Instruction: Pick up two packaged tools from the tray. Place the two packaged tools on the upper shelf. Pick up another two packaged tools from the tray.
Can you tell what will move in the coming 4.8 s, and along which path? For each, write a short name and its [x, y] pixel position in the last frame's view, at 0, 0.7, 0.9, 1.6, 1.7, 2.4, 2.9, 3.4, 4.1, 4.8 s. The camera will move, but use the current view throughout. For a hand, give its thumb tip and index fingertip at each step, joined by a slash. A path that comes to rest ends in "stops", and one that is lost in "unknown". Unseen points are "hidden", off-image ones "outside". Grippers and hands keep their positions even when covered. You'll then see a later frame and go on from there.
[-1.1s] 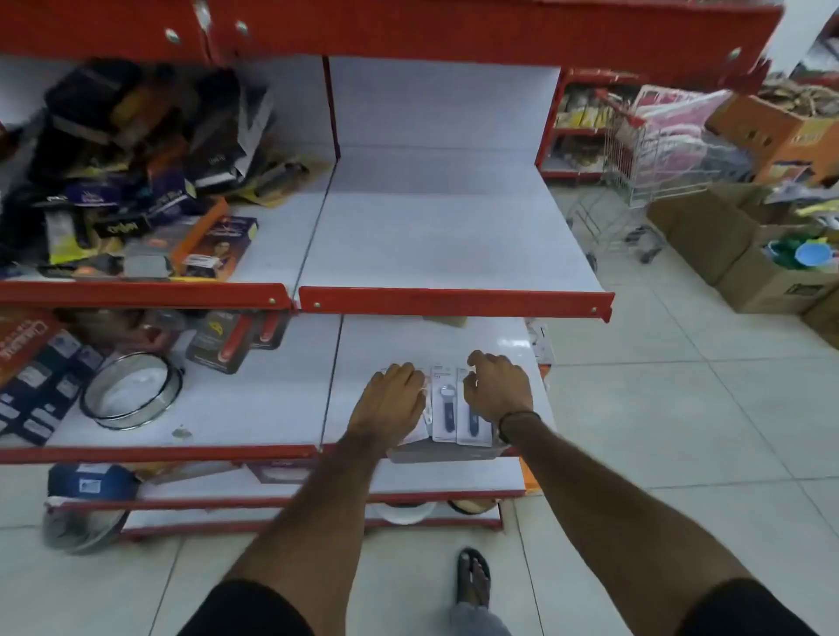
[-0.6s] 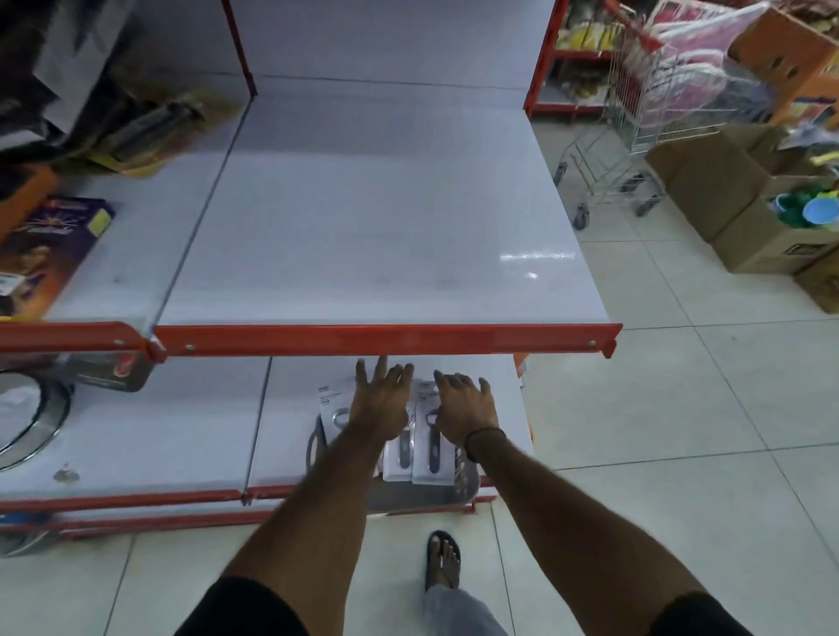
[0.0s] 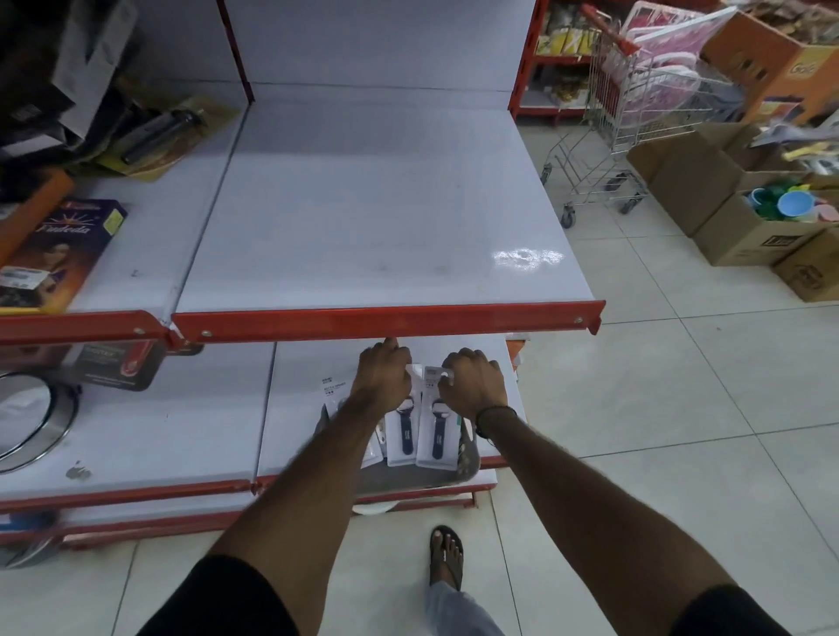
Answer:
packaged dark bottle opener: [404, 421] [345, 381] [299, 304] [294, 266] [295, 265] [283, 268] [284, 260] stops
packaged dark bottle opener: [439, 425] [415, 383] [386, 304] [360, 262] [361, 261] [350, 267] stops
packaged white bottle opener: [346, 418] [346, 418] [346, 418] [346, 418] [346, 418] [346, 418] [346, 418] [351, 426] [358, 432] [413, 211]
packaged white bottle opener: hidden [383, 411] [383, 411] [383, 411] [383, 411] [383, 411] [383, 411] [382, 412] [396, 426] [499, 228]
left hand: [400, 373]/[404, 363] [323, 337]/[341, 315] [252, 216]/[276, 203] [276, 199]/[286, 208] [280, 199]/[287, 209] [239, 289]/[259, 282] [329, 414]/[327, 389] [337, 379]/[336, 362] [348, 426]/[356, 402] [395, 139]/[416, 138]
right hand: [445, 379]/[446, 371] [420, 319]/[400, 311] [380, 207]/[356, 210] [348, 182]/[341, 201] [348, 184]/[349, 206] [350, 271]/[342, 267] [386, 398]/[388, 388] [372, 378]/[372, 344] [406, 408]/[398, 397] [521, 137]/[514, 135]

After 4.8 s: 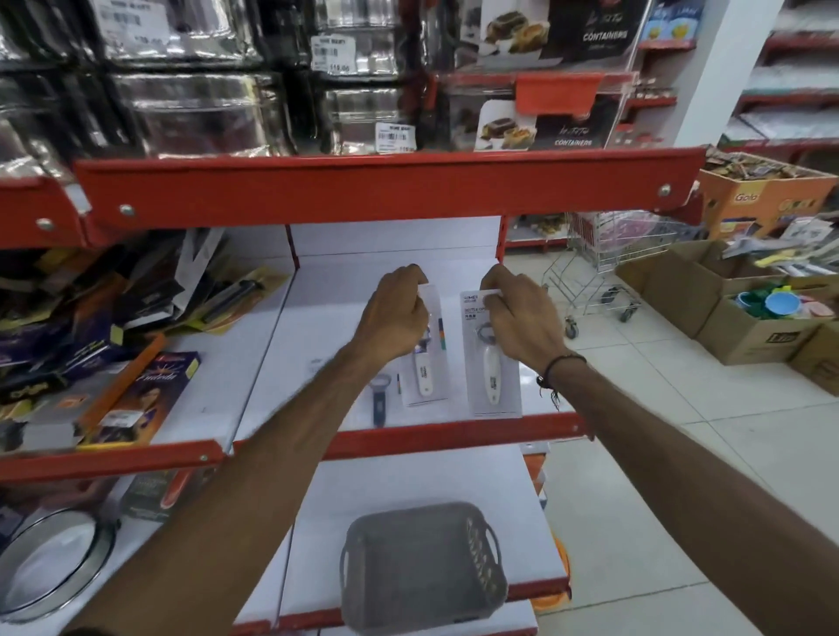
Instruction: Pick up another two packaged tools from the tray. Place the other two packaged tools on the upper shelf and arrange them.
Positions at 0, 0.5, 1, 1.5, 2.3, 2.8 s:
packaged dark bottle opener: [319, 380] [322, 388] [325, 396] [324, 395] [323, 402] [323, 402]
packaged white bottle opener: [423, 348] [427, 393] [427, 393] [427, 393] [423, 388] [418, 388]
packaged white bottle opener: [490, 355] [483, 385] stops
left hand: [408, 300]/[422, 298] [401, 335]/[406, 321] [316, 425]/[330, 378] [319, 427]/[330, 378] [358, 421]/[362, 381] [373, 410]/[370, 369]
right hand: [496, 293]/[491, 292] [472, 338]/[474, 318] [391, 417]/[382, 369] [382, 420]/[371, 372] [423, 411]/[410, 363] [422, 410]/[407, 358]

